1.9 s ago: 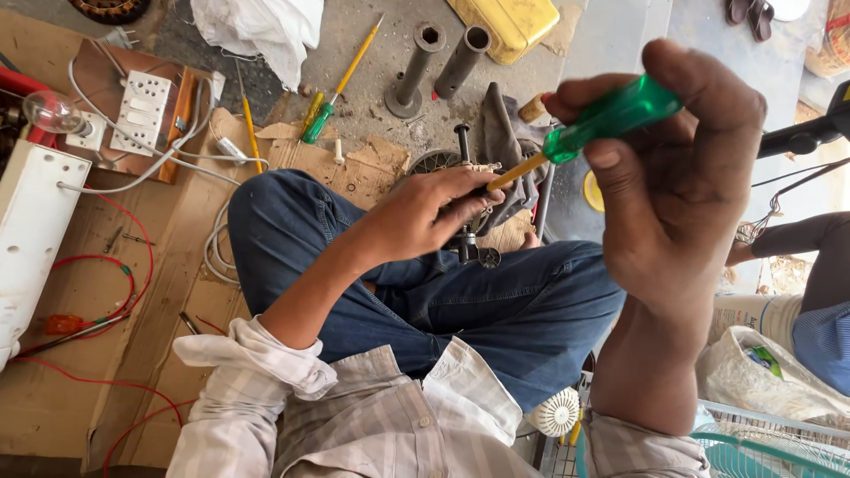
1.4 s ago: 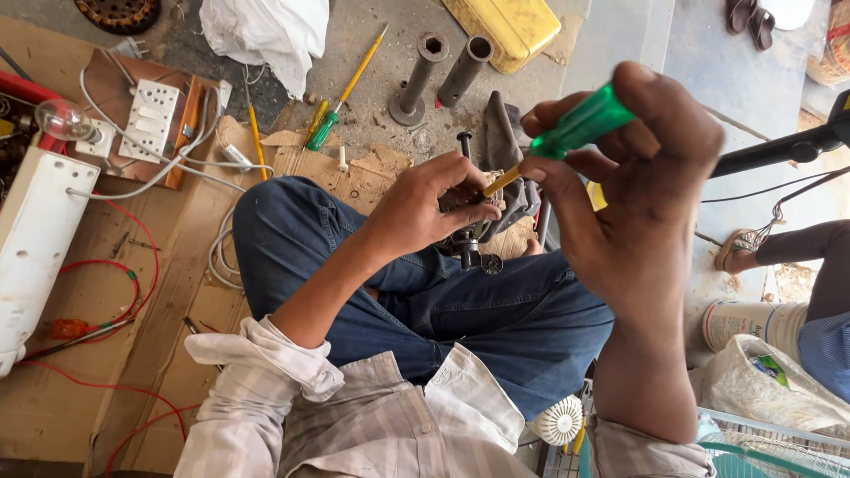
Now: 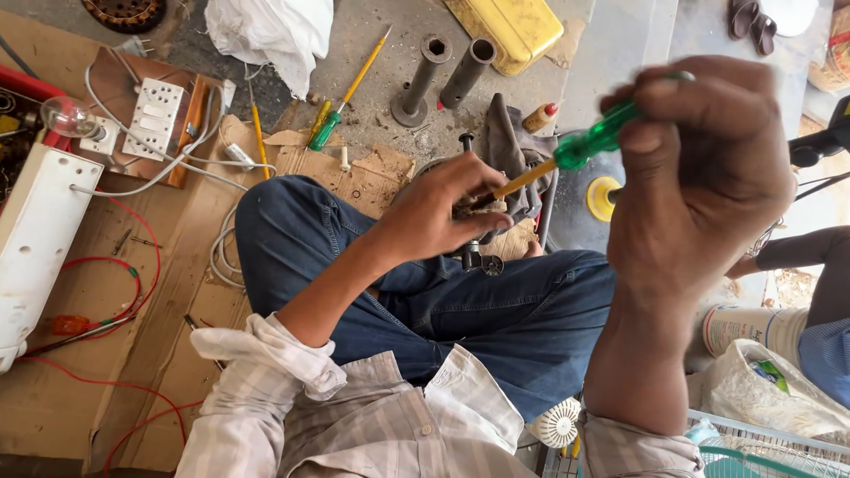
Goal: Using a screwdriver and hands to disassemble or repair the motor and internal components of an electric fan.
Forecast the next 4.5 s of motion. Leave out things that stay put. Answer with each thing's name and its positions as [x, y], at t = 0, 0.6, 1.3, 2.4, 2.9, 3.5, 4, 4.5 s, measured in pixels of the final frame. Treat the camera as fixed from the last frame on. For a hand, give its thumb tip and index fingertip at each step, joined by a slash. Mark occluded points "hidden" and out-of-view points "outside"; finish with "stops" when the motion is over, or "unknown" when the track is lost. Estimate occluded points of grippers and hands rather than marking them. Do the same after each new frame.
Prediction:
large green-handled screwdriver: [571, 153] [562, 157] [545, 169] [575, 140] [590, 124] [584, 124] stops
fan motor assembly: [465, 212] [460, 210] [466, 213] [482, 206] stops
left hand: [507, 220]/[489, 191] [514, 225]/[503, 193] [509, 221]/[488, 192] [504, 212]/[509, 193] [498, 213]/[504, 197] [494, 214]/[502, 198] stops
right hand: [637, 134]/[653, 98] [646, 138]/[650, 91] [553, 188]/[616, 108] [526, 166]/[576, 104] [525, 156]/[595, 99] [523, 159]/[596, 113] stops

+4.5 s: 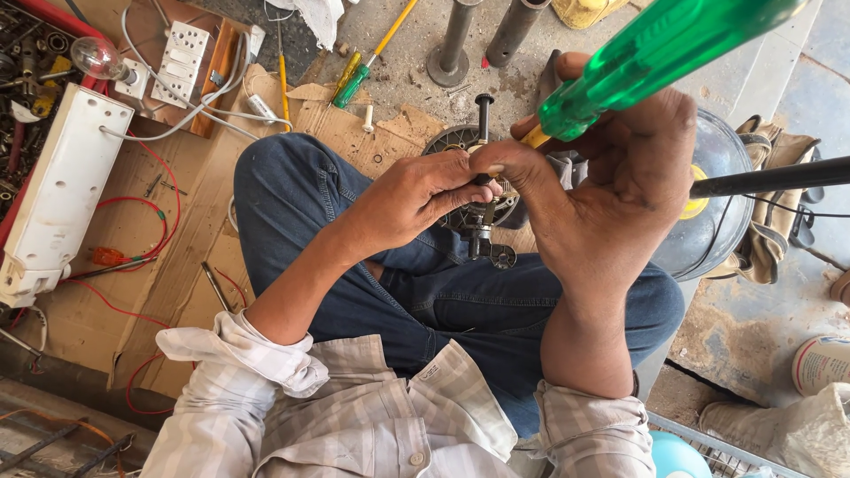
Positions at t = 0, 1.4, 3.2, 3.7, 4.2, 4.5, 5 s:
large green-handled screwdriver: [567, 112] [549, 109] hidden hidden [822, 86] [826, 80] [817, 129]
left hand: [481, 202]/[495, 185] [485, 199]/[481, 170] [327, 155]/[314, 134] [156, 194]/[160, 199] [304, 143]/[269, 109] [536, 216]/[515, 121] [486, 210]/[542, 137]
right hand: [487, 146]/[585, 95] [524, 137]/[518, 102] unknown

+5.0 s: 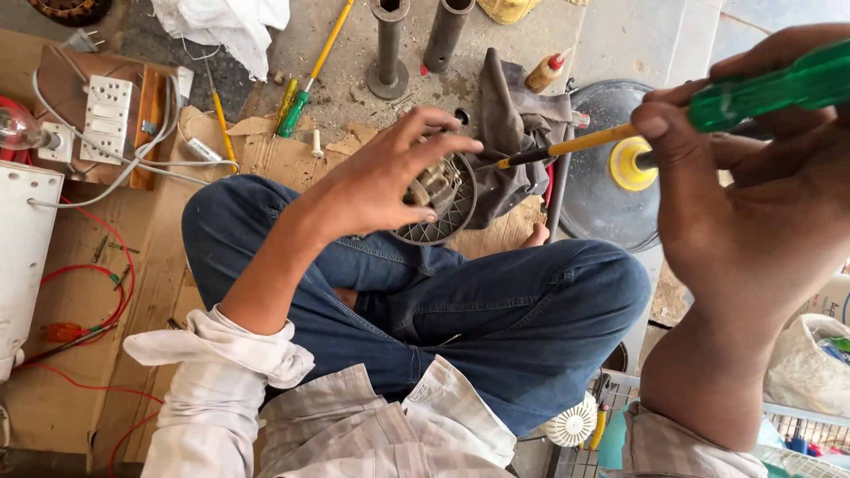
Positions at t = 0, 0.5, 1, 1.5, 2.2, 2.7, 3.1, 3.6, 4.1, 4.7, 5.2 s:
large green-handled screwdriver: [707, 109] [619, 123] [606, 119] [596, 124] [627, 141] [607, 144] [617, 100] [594, 123] [625, 124] [599, 128] [614, 149]
fan motor assembly: [432, 189] [436, 199] [433, 200] [434, 201] [415, 182] [422, 186] [432, 192] [427, 187] [428, 192] [422, 194] [430, 200]
left hand: [441, 221]/[477, 143] [485, 188]/[503, 160] [483, 185]/[499, 158] [485, 187]/[496, 163] [471, 182]/[475, 162] [467, 179]/[474, 171] [473, 179]/[484, 144] [457, 189]/[487, 135] [458, 205]/[488, 134] [474, 211]/[493, 135] [491, 179]/[507, 154]
right hand: [670, 127]/[729, 89] [591, 134]/[687, 95] [587, 131]/[690, 85] [576, 126]/[675, 68] outside/[757, 59] [815, 17]/[737, 61] outside/[710, 35] outside/[687, 86] [749, 18]/[655, 85] [723, 72]/[700, 49] [690, 130]/[699, 49]

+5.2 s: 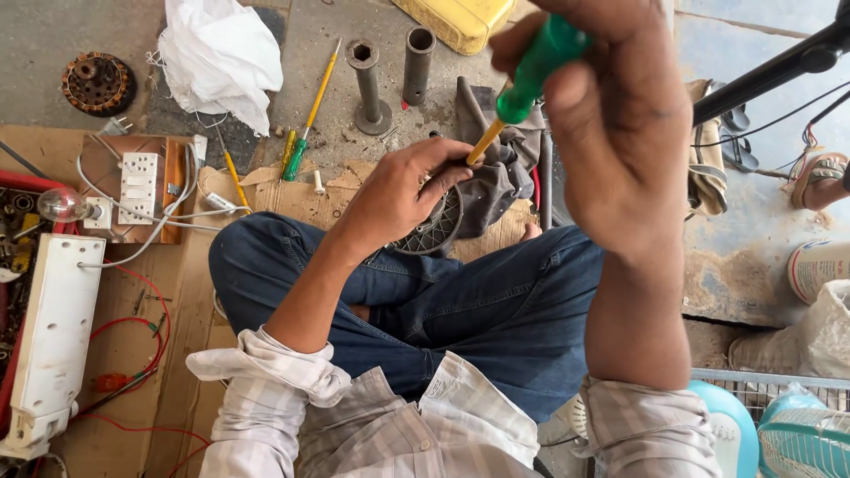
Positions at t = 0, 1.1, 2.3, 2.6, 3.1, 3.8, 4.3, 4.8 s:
large green-handled screwdriver: [514, 105] [505, 84] [537, 73] [528, 87] [519, 87] [506, 88] [552, 89] [569, 92]
fan motor assembly: [425, 208] [429, 203] [435, 194] [430, 199] [434, 197] [430, 201] [430, 200] [420, 208]
left hand: [470, 176]/[479, 152] [479, 178]/[470, 149] [489, 186]/[478, 137] [482, 178]/[461, 134] [488, 178]/[467, 131] [473, 175]/[471, 136] [482, 178]/[467, 152] [454, 192]/[462, 148]
right hand: [558, 73]/[556, 15] [493, 118]/[495, 85] [508, 119]/[501, 63] [501, 126]/[499, 94] [496, 126]/[500, 87] [491, 133]/[488, 85] [493, 126]/[505, 90] [512, 124]/[506, 78]

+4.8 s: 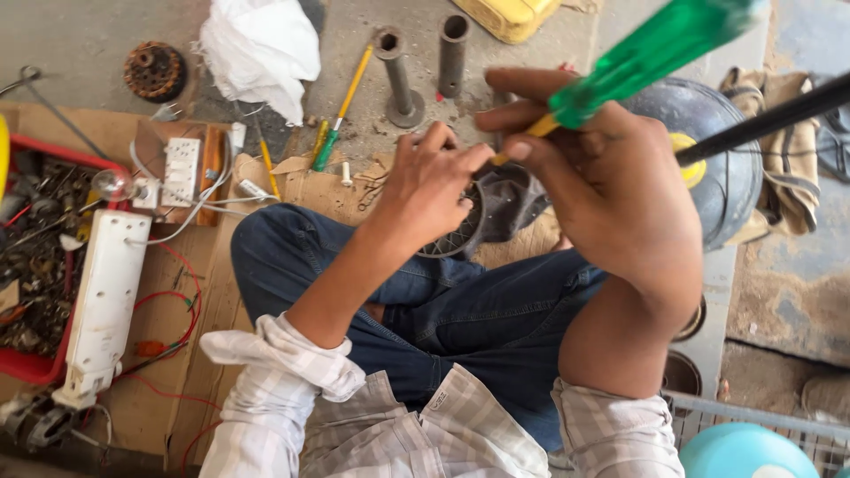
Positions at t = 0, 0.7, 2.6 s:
large green-handled screwdriver: [571, 106] [598, 76] [808, 188]
left hand: [474, 197]/[484, 150] [461, 189]/[473, 152] [217, 291]/[218, 288]
right hand: [502, 143]/[495, 90] [548, 123]/[547, 51] [754, 226]/[710, 185]

